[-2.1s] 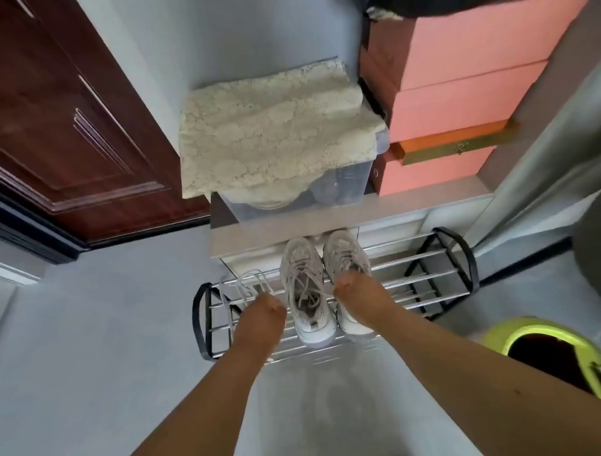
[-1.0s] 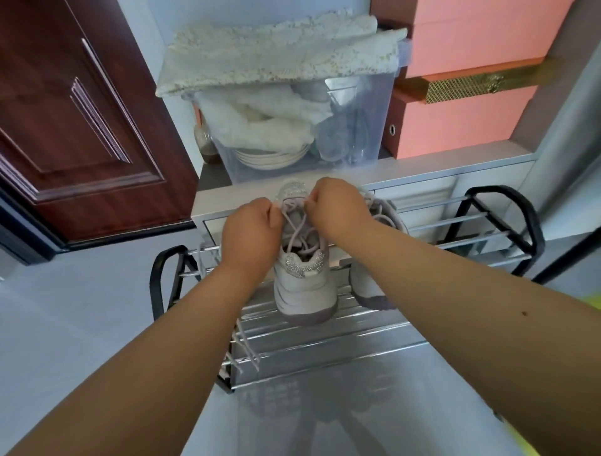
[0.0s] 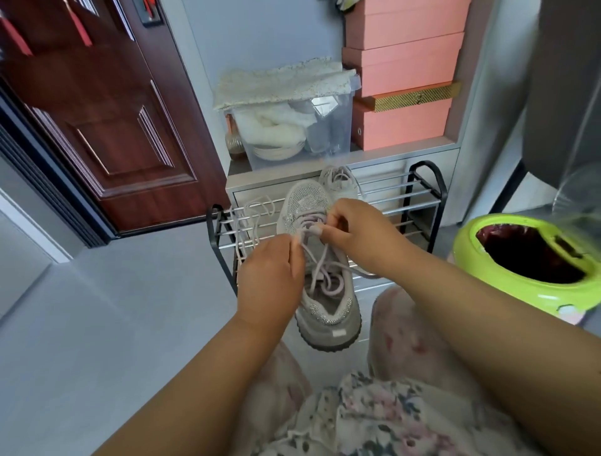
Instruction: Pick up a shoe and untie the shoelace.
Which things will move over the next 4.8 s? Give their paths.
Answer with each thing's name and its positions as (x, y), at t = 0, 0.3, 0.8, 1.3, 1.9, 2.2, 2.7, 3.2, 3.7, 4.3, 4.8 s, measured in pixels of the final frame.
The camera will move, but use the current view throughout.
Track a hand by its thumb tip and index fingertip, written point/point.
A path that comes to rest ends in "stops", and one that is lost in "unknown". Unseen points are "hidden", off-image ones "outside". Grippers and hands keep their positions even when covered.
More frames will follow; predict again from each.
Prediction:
light gray sneaker: (318, 266) (324, 290) (333, 308) (330, 315) (335, 320) (336, 319) stops
pale pink shoelace: (317, 254) (328, 292) (336, 315) (333, 322) (337, 323) (339, 315) (333, 303) (331, 298) (333, 301) (333, 305) (320, 297)
left hand: (295, 236)/(290, 259) (307, 283)/(300, 299) (317, 301)/(315, 318) (313, 317)/(313, 336) (329, 318)/(322, 322) (331, 312)/(329, 321) (317, 289)/(317, 301) (282, 279)/(276, 286) (273, 284)/(269, 295) (317, 297)/(315, 315) (227, 247)/(241, 258)
right hand: (310, 226)/(330, 235) (323, 266)/(343, 274) (327, 295)/(349, 298) (333, 322)/(348, 317) (339, 314)/(350, 310) (345, 299)/(355, 301) (346, 281)/(354, 274) (380, 267)/(387, 263) (388, 247)/(396, 256) (340, 304)/(353, 303) (344, 308)/(353, 303)

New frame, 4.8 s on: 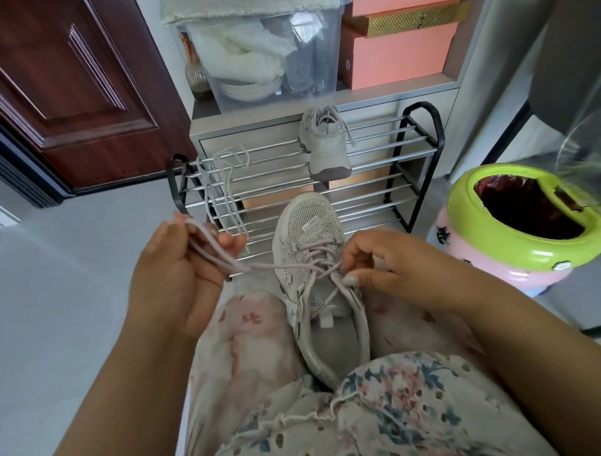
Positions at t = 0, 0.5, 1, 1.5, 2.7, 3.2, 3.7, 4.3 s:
pale pink shoelace: (305, 267) (320, 265) (322, 260) (320, 263) (318, 256) stops
left hand: (182, 208)/(200, 222) (265, 264)/(259, 290) (306, 244)/(306, 263) (324, 267)/(316, 276) (266, 242)/(279, 261) (252, 238)/(257, 254) (299, 256)/(300, 263) (288, 253)/(287, 270)
right hand: (336, 280)/(346, 272) (401, 193)/(412, 207) (324, 247)/(334, 248) (325, 271)/(335, 272) (380, 211)/(386, 203) (357, 223)/(374, 239) (336, 252)/(349, 251) (337, 253)/(352, 258)

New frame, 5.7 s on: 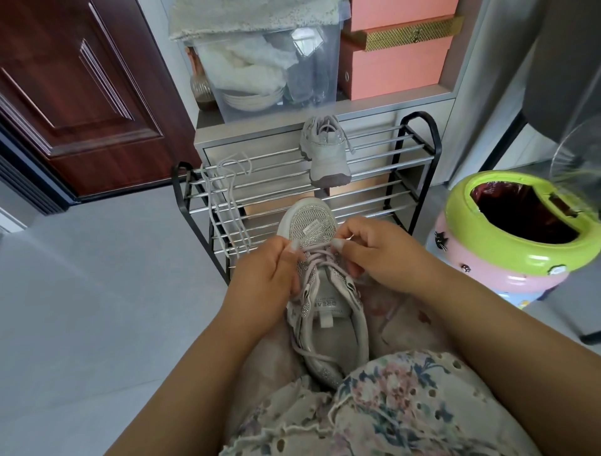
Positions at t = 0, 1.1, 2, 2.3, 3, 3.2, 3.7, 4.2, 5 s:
left hand: (293, 238)/(303, 261) (321, 273)/(309, 277) (254, 239)/(262, 248) (253, 241)/(251, 257) (251, 235)/(257, 250) (224, 239)/(230, 251) (299, 262)/(292, 280) (248, 245)/(253, 256) (239, 232)/(253, 244)
right hand: (330, 241)/(334, 251) (324, 251)/(343, 256) (399, 208)/(401, 203) (388, 203)/(400, 211) (373, 206)/(381, 218) (403, 200)/(414, 209) (333, 259)/(344, 260) (371, 227)/(376, 230) (382, 200)/(384, 213)

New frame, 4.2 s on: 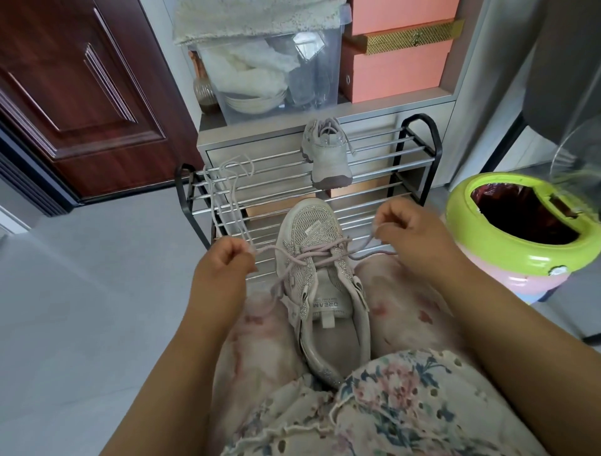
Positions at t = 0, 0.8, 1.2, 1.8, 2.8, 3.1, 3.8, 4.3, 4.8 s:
pale pink shoelace: (315, 254) (308, 254) (310, 253) (305, 257) (299, 256) (301, 244) (301, 180) (321, 166) (312, 181)
left hand: (250, 245)/(255, 256) (242, 232)/(255, 244) (256, 231)/(263, 244) (271, 232)/(271, 241) (275, 231)/(289, 240) (297, 219)/(306, 224) (293, 134)/(305, 145) (326, 177)/(339, 197) (293, 143)/(308, 160)
right hand: (372, 227)/(376, 230) (383, 201)/(385, 213) (344, 252)/(352, 251) (331, 256)/(337, 258) (312, 245)/(327, 248) (307, 203)/(315, 211) (301, 181)/(298, 200) (329, 90)/(318, 97) (309, 166)/(307, 183)

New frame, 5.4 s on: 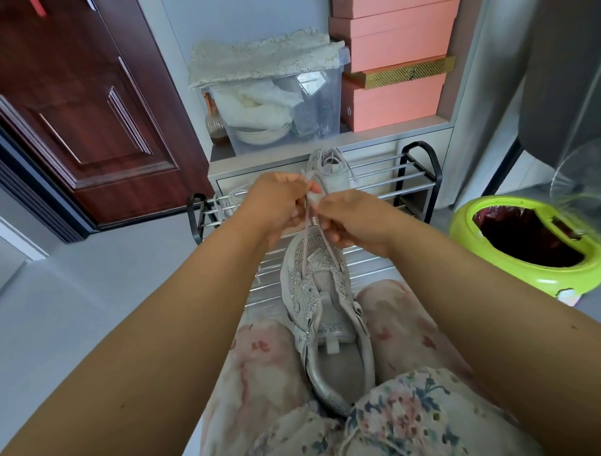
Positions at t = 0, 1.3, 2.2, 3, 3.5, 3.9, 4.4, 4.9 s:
pale pink shoelace: (313, 209) (307, 213) (340, 209) (320, 207) (355, 215) (380, 215) (507, 217) hidden
left hand: (307, 182)/(317, 195) (308, 204)/(315, 224) (329, 193)/(344, 198) (306, 174)/(319, 180) (365, 204)/(366, 219) (386, 202)/(392, 213) (411, 205)/(418, 212) (388, 201)/(400, 206)
right hand: (308, 196)/(319, 222) (325, 203)/(323, 185) (336, 193)/(336, 187) (331, 255)/(341, 254) (358, 191)/(356, 187) (385, 199)/(387, 193) (533, 203)/(538, 205) (479, 217)/(479, 221)

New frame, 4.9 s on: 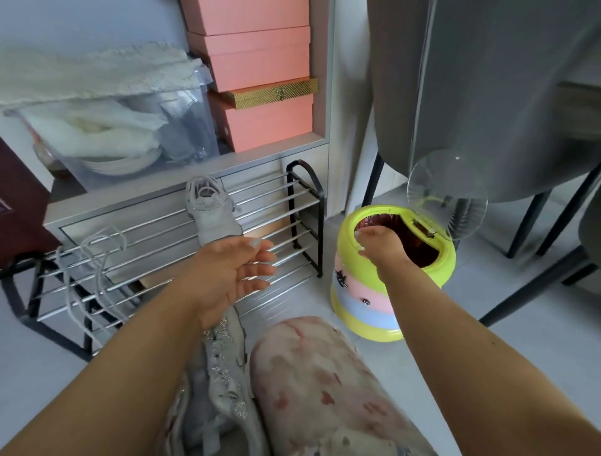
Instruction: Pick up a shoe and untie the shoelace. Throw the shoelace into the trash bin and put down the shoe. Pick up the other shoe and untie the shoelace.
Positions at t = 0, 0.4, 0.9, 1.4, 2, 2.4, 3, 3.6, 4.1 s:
light gray sneaker: (214, 381) (214, 381) (217, 393) (208, 368) (206, 373) (213, 376) (215, 376) (209, 374) (191, 354)
left hand: (259, 242)/(272, 246) (194, 274)/(198, 289) (193, 374)/(180, 396) (159, 338)/(171, 334) (179, 349)/(186, 351) (186, 364)/(199, 360) (194, 369)/(204, 368) (191, 357)/(197, 361) (184, 254)/(188, 267)
right hand: (355, 234)/(358, 236) (226, 260)/(236, 267) (197, 373)/(211, 376) (170, 335)/(202, 320) (193, 326)/(211, 336) (203, 333)/(215, 347) (211, 345)/(217, 352) (211, 343)/(211, 348) (215, 238)/(222, 252)

